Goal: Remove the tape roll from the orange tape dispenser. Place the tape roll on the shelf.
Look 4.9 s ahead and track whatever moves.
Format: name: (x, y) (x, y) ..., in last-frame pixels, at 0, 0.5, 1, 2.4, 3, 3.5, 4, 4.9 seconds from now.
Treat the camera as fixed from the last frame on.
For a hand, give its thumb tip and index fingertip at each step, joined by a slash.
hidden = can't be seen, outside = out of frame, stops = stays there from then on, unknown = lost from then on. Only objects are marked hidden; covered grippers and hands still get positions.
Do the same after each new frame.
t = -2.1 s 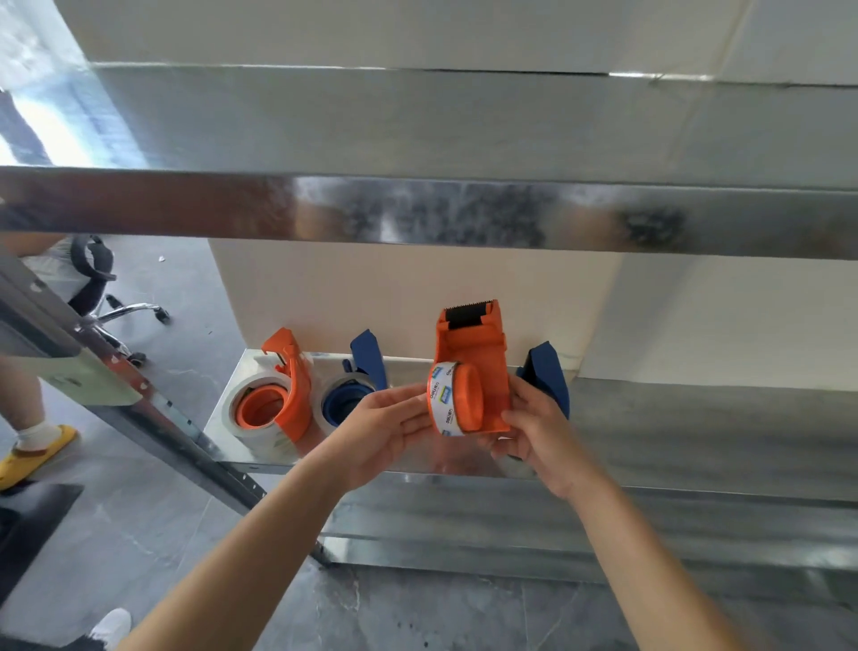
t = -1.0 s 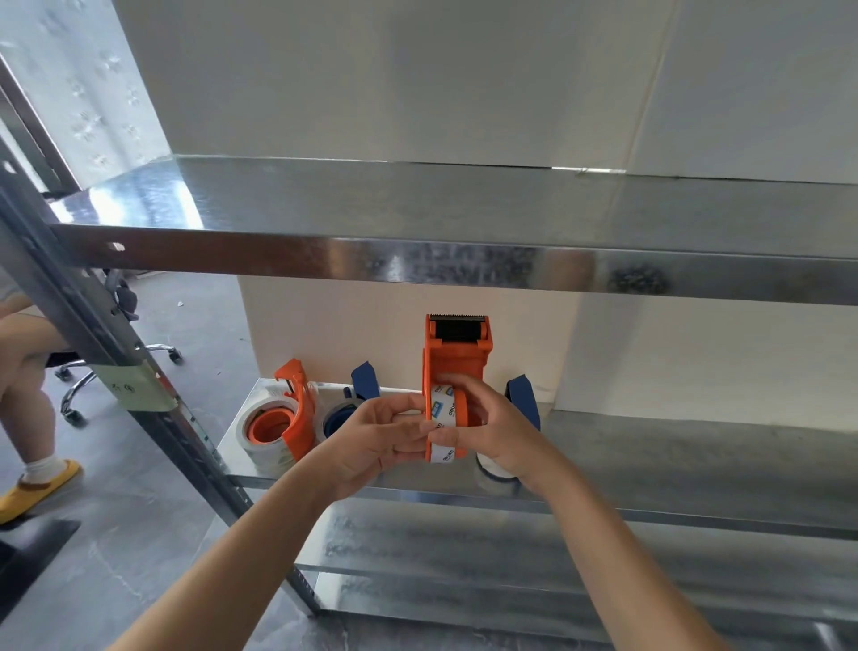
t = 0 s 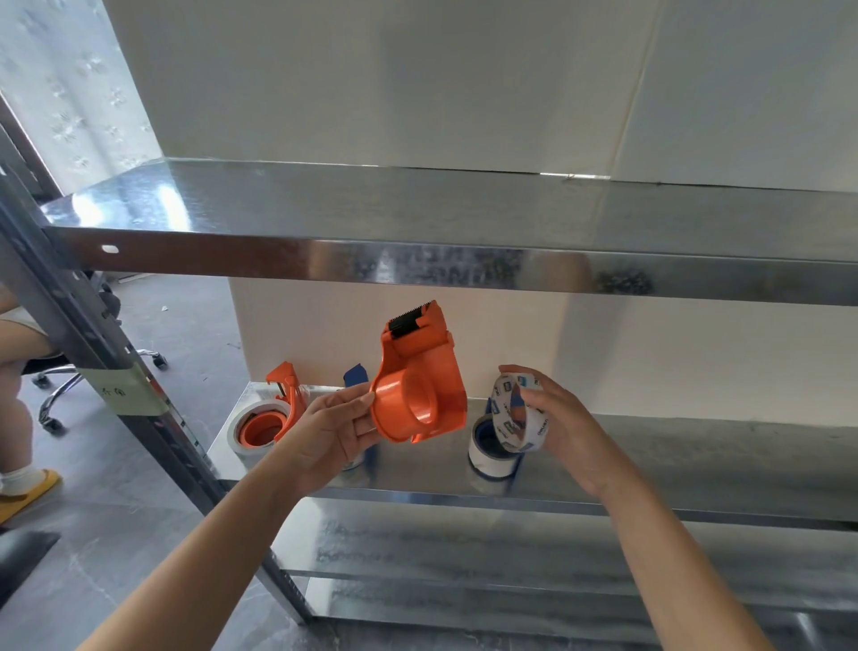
orange tape dispenser: (420, 376) (425, 377) (431, 397) (418, 427) (418, 427) (418, 427) hidden hidden
narrow white tape roll with blue print: (519, 412) (492, 444) (493, 446) (534, 436) (788, 525) outside outside outside
left hand: (375, 396)/(398, 389) (383, 401)/(405, 395) (423, 423)/(432, 419) (532, 451)/(535, 397) (799, 564)/(766, 513) outside outside outside
right hand: (516, 394)/(495, 371) (488, 422)/(455, 380) (482, 424)/(457, 388) (534, 407)/(517, 400) (794, 477)/(766, 480) outside outside outside

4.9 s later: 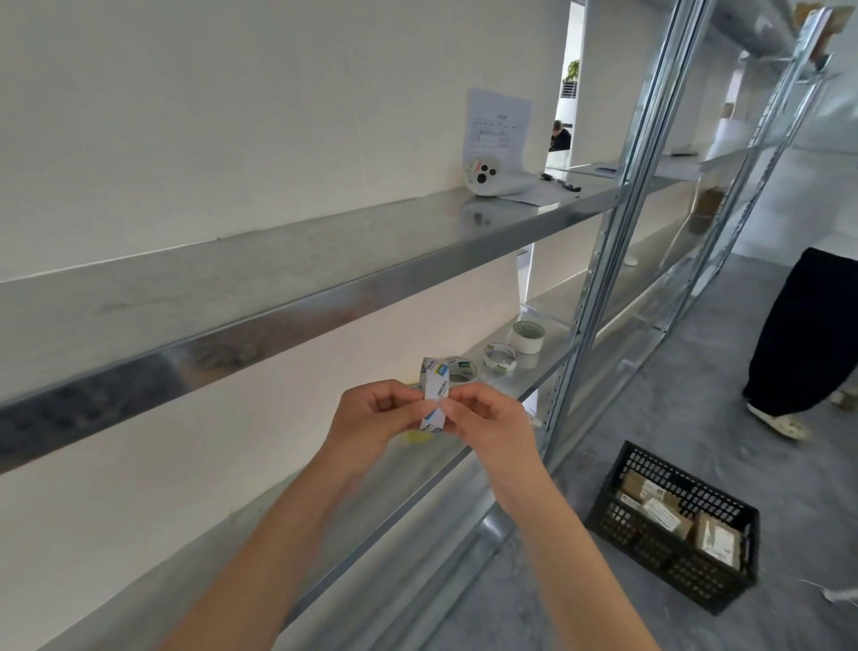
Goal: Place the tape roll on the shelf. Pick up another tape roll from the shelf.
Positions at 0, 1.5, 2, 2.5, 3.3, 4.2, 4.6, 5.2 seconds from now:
narrow white tape roll with blue print: (434, 393) (462, 349) (439, 381) (472, 347) (471, 375) (469, 390) stops
wide clear tape roll with green print: (461, 372) (461, 372) (455, 376) (511, 312) (553, 321) (510, 312) (471, 335) (344, 424)
left hand: (428, 408)/(427, 406) (462, 358)/(463, 357) (438, 391)/(441, 388) (471, 358)/(474, 355) (467, 396)/(481, 394) (518, 333)/(514, 324) (478, 357)/(475, 349) (346, 454)/(336, 449)
right hand: (442, 404)/(438, 404) (486, 354)/(480, 351) (472, 392)/(462, 388) (524, 327)/(523, 329) (564, 336)/(560, 332) (520, 327)/(519, 323) (480, 348)/(479, 343) (359, 435)/(360, 423)

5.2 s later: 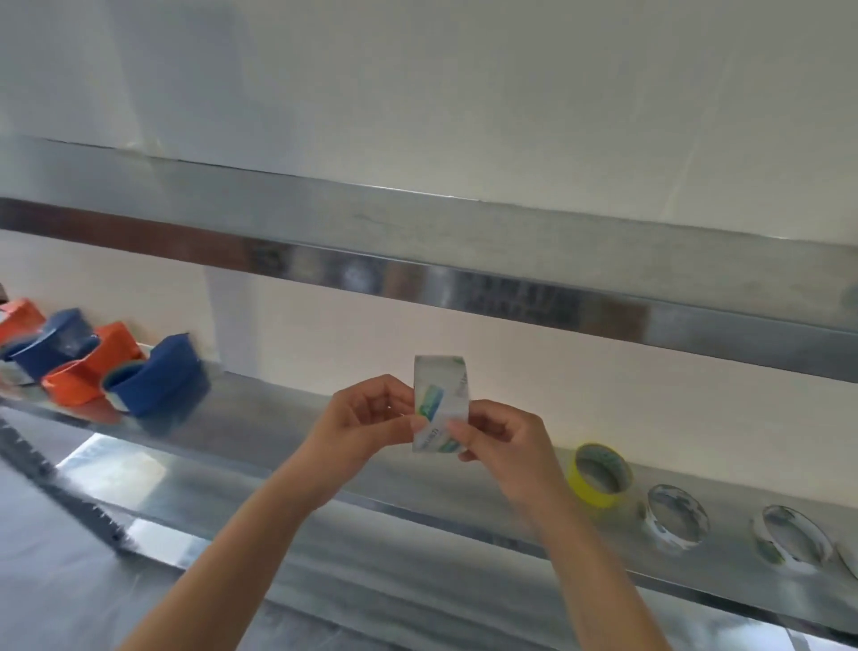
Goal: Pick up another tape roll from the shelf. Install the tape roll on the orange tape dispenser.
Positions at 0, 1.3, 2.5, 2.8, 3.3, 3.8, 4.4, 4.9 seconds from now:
orange tape dispenser: (91, 366) (91, 366) (91, 366) (91, 366) (91, 366) (86, 369) (123, 375) (122, 365)
wide clear tape roll with green print: (440, 403) outside outside outside outside outside (28, 345) (49, 353)
left hand: (419, 424)/(418, 414) outside outside outside outside (38, 355)/(58, 346) (76, 370)/(81, 369) (67, 356)/(91, 360)
right hand: (441, 421)/(442, 411) outside outside outside outside outside (24, 347)/(26, 339) (44, 355)/(52, 346)

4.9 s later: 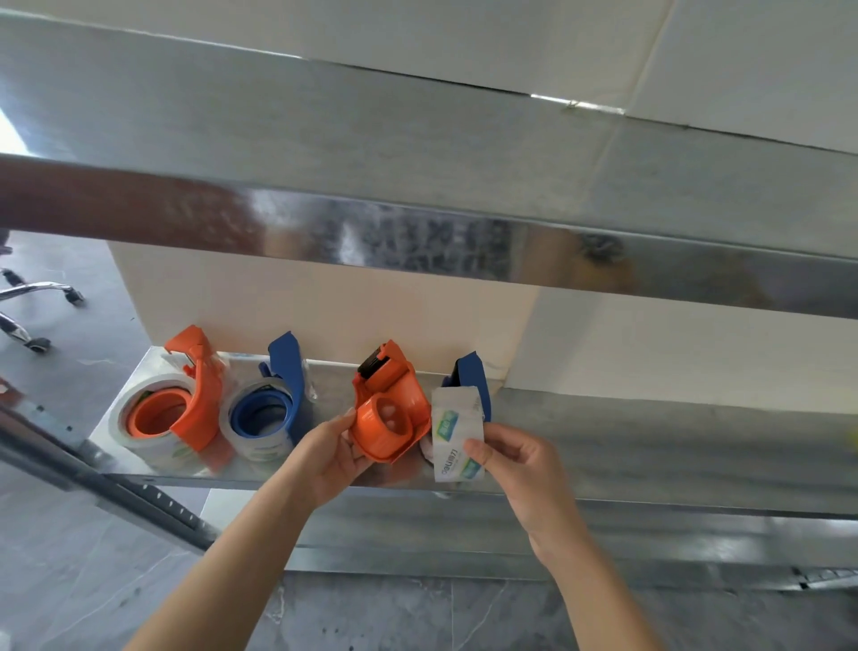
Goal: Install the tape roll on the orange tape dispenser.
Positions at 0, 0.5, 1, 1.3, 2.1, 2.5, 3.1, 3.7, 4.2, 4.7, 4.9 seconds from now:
orange tape dispenser: (390, 403) (392, 366) (344, 367) (323, 376) (484, 471) (538, 507) (464, 480) (465, 499) (463, 538) outside outside
wide clear tape roll with green print: (457, 434) (418, 420) (350, 438) (314, 455) (514, 616) outside (504, 642) outside outside outside outside
left hand: (357, 411)/(378, 409) (377, 416)/(399, 403) (367, 461)/(381, 411) (335, 478)/(355, 430) (545, 616)/(556, 595) outside/(614, 650) outside/(513, 551) outside/(522, 631) outside outside outside
right hand: (462, 440)/(459, 423) (427, 429)/(420, 408) (355, 462)/(356, 411) (304, 495)/(329, 425) (524, 585)/(514, 585) (581, 637)/(572, 640) (546, 518)/(538, 520) unknown

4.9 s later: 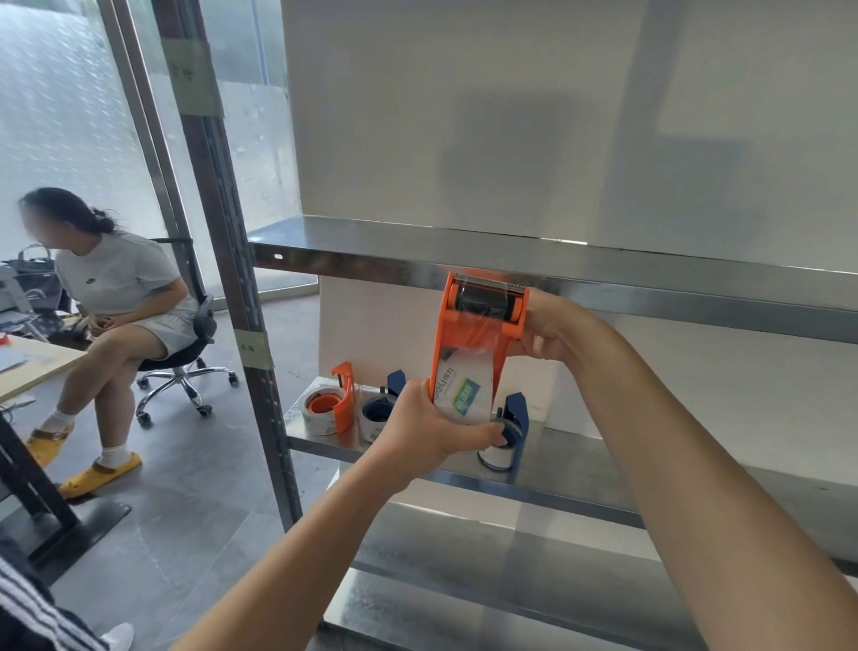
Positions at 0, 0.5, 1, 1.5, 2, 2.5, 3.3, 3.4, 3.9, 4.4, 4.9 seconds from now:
orange tape dispenser: (475, 336) (487, 308) (468, 283) (482, 293) (551, 328) (527, 360) (454, 321) (457, 325) (455, 353) (447, 368) (445, 374)
wide clear tape roll with green print: (464, 385) (466, 365) (449, 337) (464, 345) (522, 372) (503, 401) (446, 357) (449, 361) (445, 385) (438, 398) (436, 403)
left hand: (503, 428)/(487, 404) (484, 388)/(491, 362) (417, 347)/(451, 344) (422, 360)/(422, 335) (466, 383)/(456, 364) (450, 413)/(449, 403) (423, 374)/(424, 376) (425, 376)/(426, 380) (420, 400)/(428, 398) (413, 435)/(424, 400) (417, 438)/(433, 406)
right hand: (475, 305)/(473, 317) (486, 279)/(462, 299) (496, 336)/(464, 310) (506, 349)/(491, 305) (554, 366)/(523, 335) (525, 404)/(507, 391) (467, 375)/(466, 368) (466, 383)/(467, 371) (459, 407)/(459, 391) (450, 416)/(449, 407) (449, 423)/(452, 416)

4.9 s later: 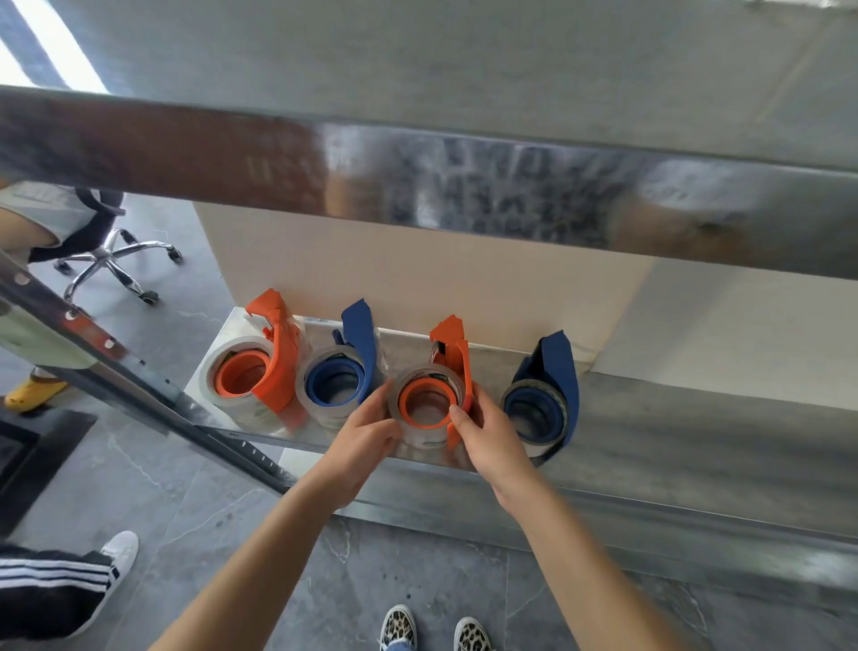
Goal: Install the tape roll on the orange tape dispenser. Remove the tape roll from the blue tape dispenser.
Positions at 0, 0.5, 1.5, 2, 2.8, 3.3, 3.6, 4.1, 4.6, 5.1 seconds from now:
orange tape dispenser: (442, 380) (494, 381) stops
blue tape dispenser: (547, 395) (547, 395) (592, 377) (660, 347) (619, 361) (580, 372) (592, 380) (592, 393) (575, 395) (549, 400)
plain whitish tape roll: (534, 417) (534, 417) (564, 406) (617, 404) (595, 420) (708, 428) (707, 423) (656, 416) (638, 420) (598, 412)
left hand: (398, 438)/(421, 383) (416, 376)/(430, 331) (530, 410)/(529, 395) (634, 411)/(628, 383) (585, 431)/(581, 408) (553, 420)/(547, 394) (562, 424)/(545, 388) (535, 415)/(552, 399) (522, 410)/(535, 403) (510, 427)/(529, 402)
right hand: (449, 401)/(452, 379) (527, 373)/(517, 358) (612, 404)/(613, 370) (662, 386)/(669, 361) (595, 422)/(615, 442) (708, 420)/(713, 434) (714, 413)/(703, 412) (660, 408)/(640, 402) (614, 413)/(621, 403) (582, 397)/(587, 390)

